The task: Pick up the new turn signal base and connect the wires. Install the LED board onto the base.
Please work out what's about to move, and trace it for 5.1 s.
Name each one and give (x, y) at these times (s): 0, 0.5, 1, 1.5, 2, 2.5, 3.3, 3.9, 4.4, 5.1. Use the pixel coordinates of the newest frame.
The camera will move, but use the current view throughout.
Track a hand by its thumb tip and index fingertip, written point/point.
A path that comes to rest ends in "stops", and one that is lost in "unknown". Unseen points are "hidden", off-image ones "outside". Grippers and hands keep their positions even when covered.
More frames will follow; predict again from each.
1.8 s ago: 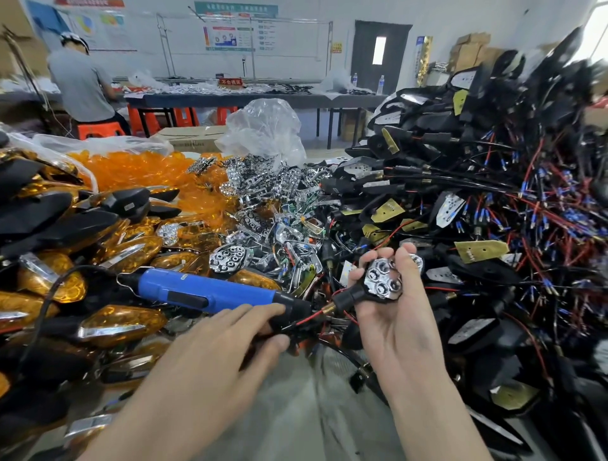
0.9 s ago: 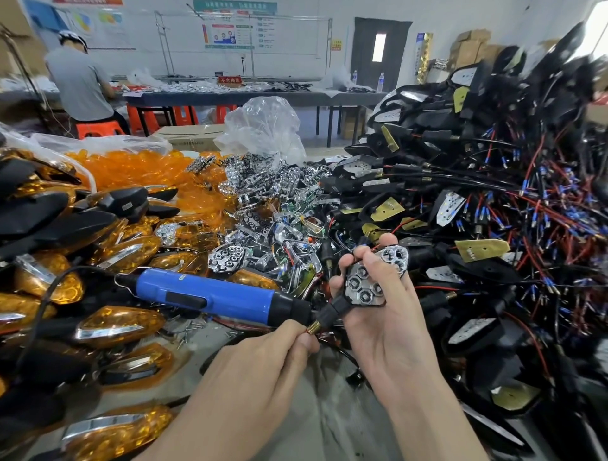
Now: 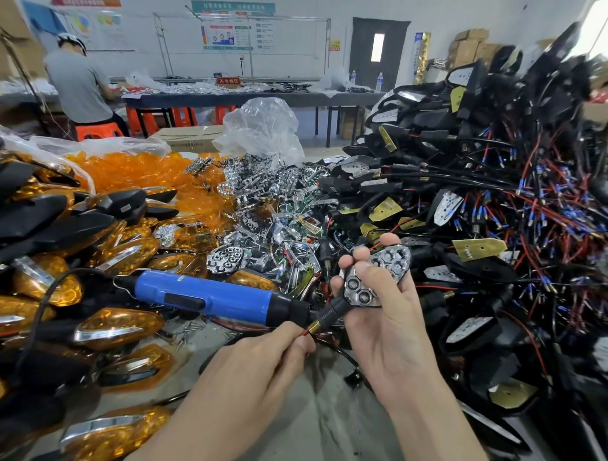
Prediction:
black turn signal base with chrome LED reflector and cable: (369, 281) (366, 282) (348, 290) (326, 298) (328, 297) (348, 295) (357, 293) (349, 289) (315, 301) (305, 313)
left hand: (307, 345)/(315, 349) (311, 344)/(315, 359) (307, 329)/(313, 325) (306, 314)/(309, 334) (309, 315)/(315, 327) (320, 346)/(319, 327) (308, 357)/(302, 388) (314, 359)/(316, 364) (306, 317)/(316, 324) (304, 316)/(317, 321)
right hand: (349, 268)/(374, 239) (347, 264)/(369, 241) (366, 254)/(349, 252) (346, 262)/(322, 259) (351, 258)/(324, 260) (374, 251)/(354, 260) (380, 250)/(361, 257) (332, 266)/(336, 249) (297, 280)/(295, 273) (312, 267)/(292, 286)

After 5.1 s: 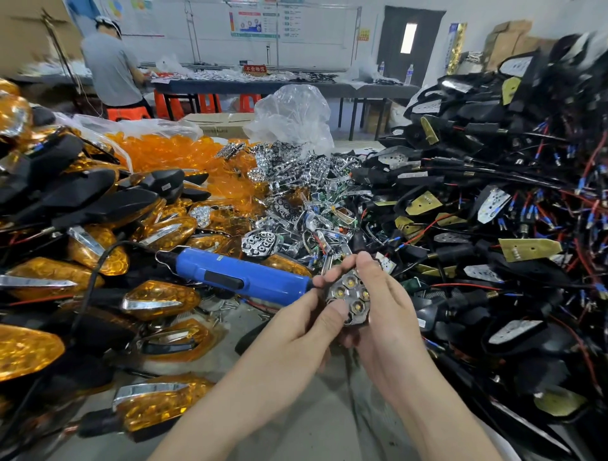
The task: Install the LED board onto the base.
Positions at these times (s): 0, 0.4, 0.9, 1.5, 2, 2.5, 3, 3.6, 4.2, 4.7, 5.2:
black turn signal base with chrome LED reflector and cable: (349, 298) (377, 285) (350, 292) (343, 297) (335, 298) (334, 301) (340, 300) (406, 290) (410, 302) (377, 306) (365, 269)
left hand: (350, 300)/(360, 307) (348, 321)/(354, 306) (351, 302)/(348, 322) (343, 303)/(353, 291) (347, 297)/(353, 281) (335, 301)/(346, 274) (350, 299)/(354, 262) (313, 361)/(320, 336) (208, 275)/(253, 301) (210, 334)/(216, 345) (271, 226)/(275, 223)
right hand: (356, 253)/(336, 271) (404, 244)/(377, 250) (373, 252)/(347, 264) (363, 257)/(336, 271) (355, 256)/(327, 275) (353, 259)/(329, 276) (362, 266)/(334, 280) (447, 255)/(424, 253) (420, 250)/(410, 252) (378, 256)/(368, 259) (367, 228)/(365, 224)

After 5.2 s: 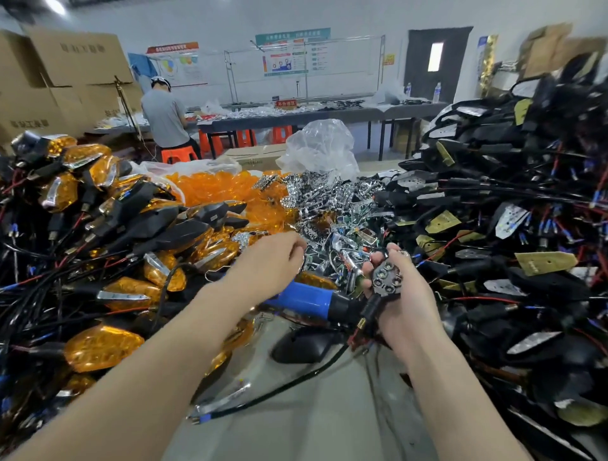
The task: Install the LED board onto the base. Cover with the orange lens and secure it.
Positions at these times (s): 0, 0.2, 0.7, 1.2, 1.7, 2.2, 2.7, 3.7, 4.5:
black turn signal base with chrome LED reflector and cable: (384, 283) (386, 280) (389, 281) (390, 280) (388, 279) (388, 279) (388, 278) (377, 274) (376, 262)
orange lens: hidden hidden hidden hidden hidden hidden hidden (327, 257) (334, 271)
left hand: (301, 247)/(305, 245) (324, 253)/(323, 254) (351, 241)/(345, 241) (322, 224)/(333, 233) (295, 240)/(281, 236) (299, 250)/(304, 245) (297, 217)/(298, 212) (349, 269)/(332, 234) (349, 277)/(343, 260)
right hand: (384, 247)/(382, 244) (385, 252)/(379, 254) (389, 255)/(385, 252) (387, 254)/(381, 253) (388, 253)/(384, 250) (387, 253)/(384, 251) (388, 249)/(385, 248) (376, 247)/(366, 238) (385, 235)/(370, 218)

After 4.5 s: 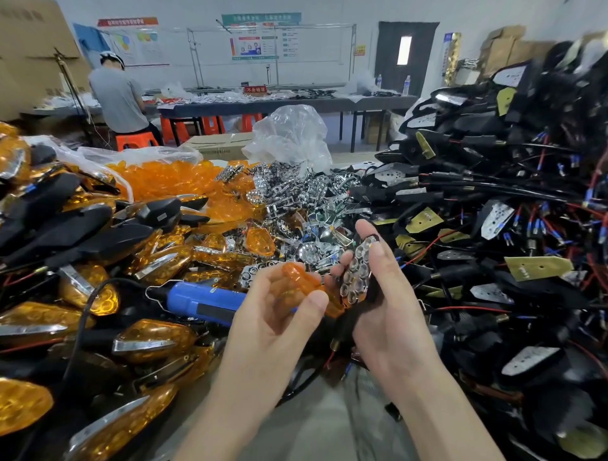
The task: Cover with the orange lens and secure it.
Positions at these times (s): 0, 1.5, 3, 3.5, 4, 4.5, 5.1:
black turn signal base with chrome LED reflector and cable: (358, 278) (328, 301) (336, 332) (344, 338) (363, 324) (392, 329) (385, 324)
orange lens: (306, 291) (327, 288) (341, 308) (350, 314) (369, 304) (398, 308) (390, 305)
left hand: (324, 300)/(316, 275) (327, 295)/(334, 270) unknown
right hand: (369, 246)/(349, 222) (331, 264)/(311, 270) (354, 253)/(326, 276) (340, 263)/(332, 279) (363, 262)/(364, 257) (390, 264)/(395, 259) (384, 261)/(387, 255)

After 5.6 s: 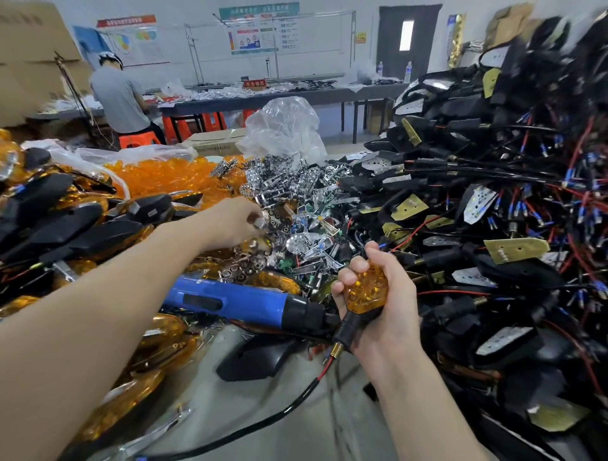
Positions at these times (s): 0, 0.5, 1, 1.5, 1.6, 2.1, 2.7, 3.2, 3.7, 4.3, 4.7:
black turn signal base with chrome LED reflector and cable: (361, 308) (354, 313) (337, 316) (338, 319) (338, 319) (326, 319) (318, 318) (321, 321) (322, 323) (329, 324) (326, 326)
orange lens: (366, 289) (359, 291) (341, 292) (342, 294) (342, 293) (328, 296) (318, 296) (322, 298) (324, 300) stops
chrome trim strip: (258, 221) (234, 241) (269, 292) (275, 283) (268, 279) (300, 271) (304, 274) (311, 275) (310, 279) (317, 281) (313, 278)
left hand: (265, 228)/(260, 230) (240, 211)/(256, 247) (252, 270)/(286, 294) (278, 282)/(289, 276) (274, 279)/(280, 277) (286, 282)/(298, 267) (294, 279)/(309, 267) (305, 285)/(314, 266) (308, 288)/(316, 267) (313, 287)/(314, 267) (305, 291)/(317, 273)
right hand: (359, 247)/(363, 242) (351, 247)/(354, 241) (350, 236)/(335, 249) (348, 240)/(336, 251) (347, 239)/(335, 251) (343, 237)/(324, 259) (332, 238)/(316, 265) (338, 244)/(321, 266) (339, 243)/(322, 268) (342, 241)/(327, 264) (336, 246)/(324, 262)

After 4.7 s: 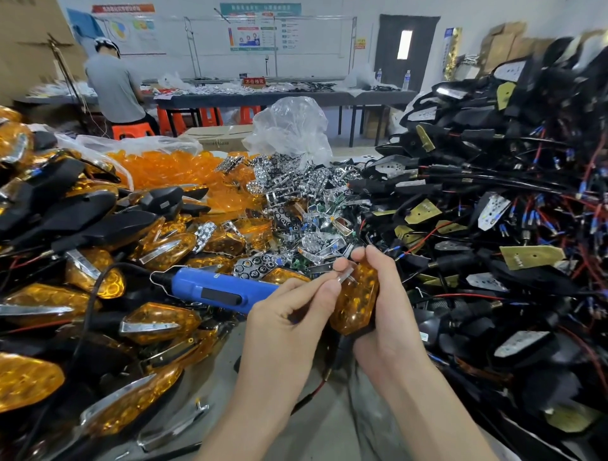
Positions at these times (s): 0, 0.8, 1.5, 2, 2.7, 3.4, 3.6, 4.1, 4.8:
black turn signal base with chrome LED reflector and cable: (351, 323) (355, 326) (364, 328) (364, 331) (356, 331) (352, 334) (349, 335) (342, 337) (348, 317)
orange lens: (354, 298) (356, 301) (367, 303) (368, 306) (363, 305) (359, 307) (353, 309) (344, 311) (350, 305)
chrome trim strip: (344, 275) (347, 282) (357, 285) (358, 288) (352, 286) (333, 284) (333, 283) (338, 286) hidden
left hand: (336, 287)/(347, 271) (345, 292)/(349, 267) (349, 295)/(348, 274) (352, 298)/(357, 270) (345, 295)/(360, 278) (329, 286)/(344, 278) (330, 284)/(346, 275) (334, 284)/(349, 268) (339, 293)/(352, 279)
right hand: (361, 245)/(353, 260) (365, 249)/(354, 272) (369, 257)/(363, 271) (372, 257)/(367, 275) (367, 254)/(366, 273) (363, 255)/(358, 273) (353, 263)/(352, 277) (349, 268)/(339, 282) (365, 273)/(349, 289)

